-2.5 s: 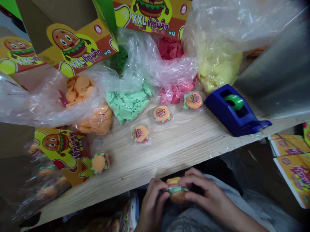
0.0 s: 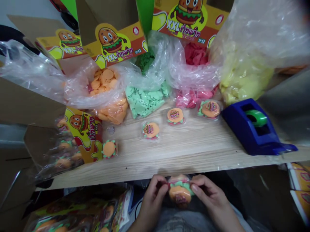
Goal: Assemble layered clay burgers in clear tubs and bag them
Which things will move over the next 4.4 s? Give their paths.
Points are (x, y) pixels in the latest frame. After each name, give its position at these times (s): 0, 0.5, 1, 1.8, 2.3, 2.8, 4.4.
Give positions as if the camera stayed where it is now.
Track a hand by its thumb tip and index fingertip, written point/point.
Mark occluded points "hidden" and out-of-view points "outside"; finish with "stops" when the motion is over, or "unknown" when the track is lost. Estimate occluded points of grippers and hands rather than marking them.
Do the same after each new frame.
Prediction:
clay burger in clear tub: (180, 190) (175, 198) (174, 189) (187, 173) (201, 187) (186, 160) (174, 165)
left hand: (166, 183)/(167, 185) (168, 176)/(170, 182) (168, 177)/(171, 179) (182, 196)/(173, 155) (194, 206)/(182, 161) (176, 159)/(173, 141) (159, 160)/(166, 147)
right hand: (192, 186)/(192, 191) (187, 194)/(180, 189) (183, 184)/(179, 181) (206, 170)/(201, 164) unknown

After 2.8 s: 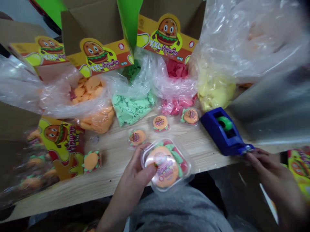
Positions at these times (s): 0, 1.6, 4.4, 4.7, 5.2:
clay burger in clear tub: (166, 166) (156, 171) (172, 146) stops
clay burger in clear tub: (137, 137) (137, 137) (143, 154) (149, 166) (159, 170)
left hand: (155, 165)/(154, 148) (141, 168)/(150, 154) (115, 152)/(136, 145) (117, 171)/(129, 152) (133, 162)/(146, 160)
right hand: (250, 157)/(248, 159) (168, 196)/(164, 200) (223, 185)/(222, 191) (164, 186)/(170, 201) (161, 194)/(163, 203)

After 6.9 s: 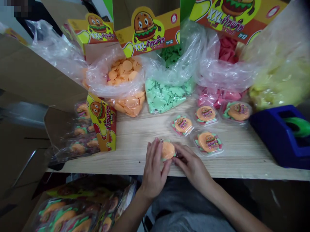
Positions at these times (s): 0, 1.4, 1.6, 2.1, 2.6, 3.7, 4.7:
clay burger in clear tub: (167, 151) (165, 151) (165, 152) (165, 154) (183, 177) (193, 194) (193, 201)
clear plastic tub lid: hidden (165, 149) (164, 150) (165, 153) (184, 185) (194, 202) (194, 209)
left hand: (166, 160)/(162, 144) (167, 165)/(163, 150) (167, 166)/(164, 152) (153, 152)/(152, 144) (162, 172)/(168, 165) (180, 188)/(180, 189) (186, 196)/(182, 199)
right hand: (175, 158)/(171, 143) (178, 157)/(173, 157) (177, 158)/(177, 163) (179, 160)/(178, 152) (203, 179)/(197, 172) (203, 182)/(199, 189) (203, 197)/(199, 200)

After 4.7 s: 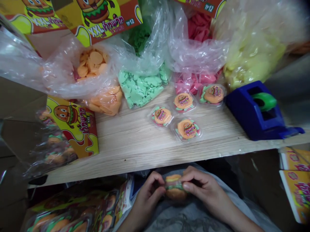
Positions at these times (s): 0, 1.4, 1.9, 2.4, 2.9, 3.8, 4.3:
clay burger in clear tub: (175, 188) (183, 189) (189, 177) (183, 186) (190, 194) (203, 179) (187, 159)
clear plastic tub lid: (176, 195) (184, 195) (190, 181) (184, 193) (190, 192) (206, 190) (186, 163)
left hand: (168, 185)/(165, 187) (172, 180)/(172, 187) (169, 174)/(169, 167) (174, 179)/(170, 179) (181, 184)/(179, 188) (176, 168)/(181, 161) (178, 167)/(172, 138)
right hand: (181, 183)/(179, 186) (193, 184)/(187, 186) (206, 172)/(199, 168) (190, 179)/(189, 184) (186, 187)/(185, 191) (222, 169)/(219, 169) unknown

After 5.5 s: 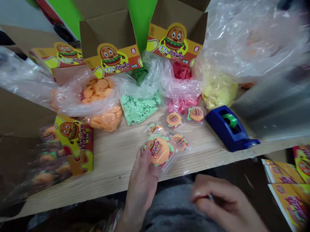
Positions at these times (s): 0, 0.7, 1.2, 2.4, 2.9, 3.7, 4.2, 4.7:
clay burger in clear tub: (155, 130) (155, 130) (155, 130) (155, 130) (155, 130) (155, 130) (112, 144) (36, 180)
clay burger in clear tub: (159, 151) (153, 152) (158, 159) (8, 156) (36, 145) (38, 155) stops
clear plastic tub lid: (156, 150) (152, 151) (154, 157) (3, 155) (33, 144) (40, 153) stops
left hand: (147, 148)/(154, 143) (145, 153)/(146, 144) (147, 155)/(158, 151) (1, 160)/outside (23, 149)/(14, 138) (136, 139)/(134, 133) (108, 153)/(100, 143) (28, 189)/(28, 167)
right hand: (198, 200)/(198, 207) (168, 166)/(176, 179) (161, 175)/(172, 182) unknown

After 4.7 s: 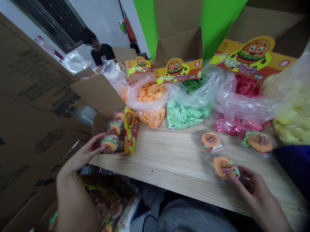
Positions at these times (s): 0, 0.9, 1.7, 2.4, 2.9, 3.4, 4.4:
clay burger in clear tub: (225, 168) (123, 128) (120, 116) stops
clay burger in clear tub: (211, 140) (211, 140) (211, 140) (145, 134) (100, 129) (110, 128) (110, 128)
clay burger in clear tub: (259, 142) (259, 142) (259, 142) (259, 142) (259, 142) (257, 141) (213, 164)
left hand: (107, 148)/(108, 134) (121, 138)/(117, 118) (120, 113)/(119, 107) unknown
right hand: (231, 177)/(236, 169) (216, 187)/(213, 180) (231, 184)/(229, 171) (222, 168)/(218, 158) (230, 177)/(224, 168) (236, 151)/(239, 141) (225, 185)/(239, 161)

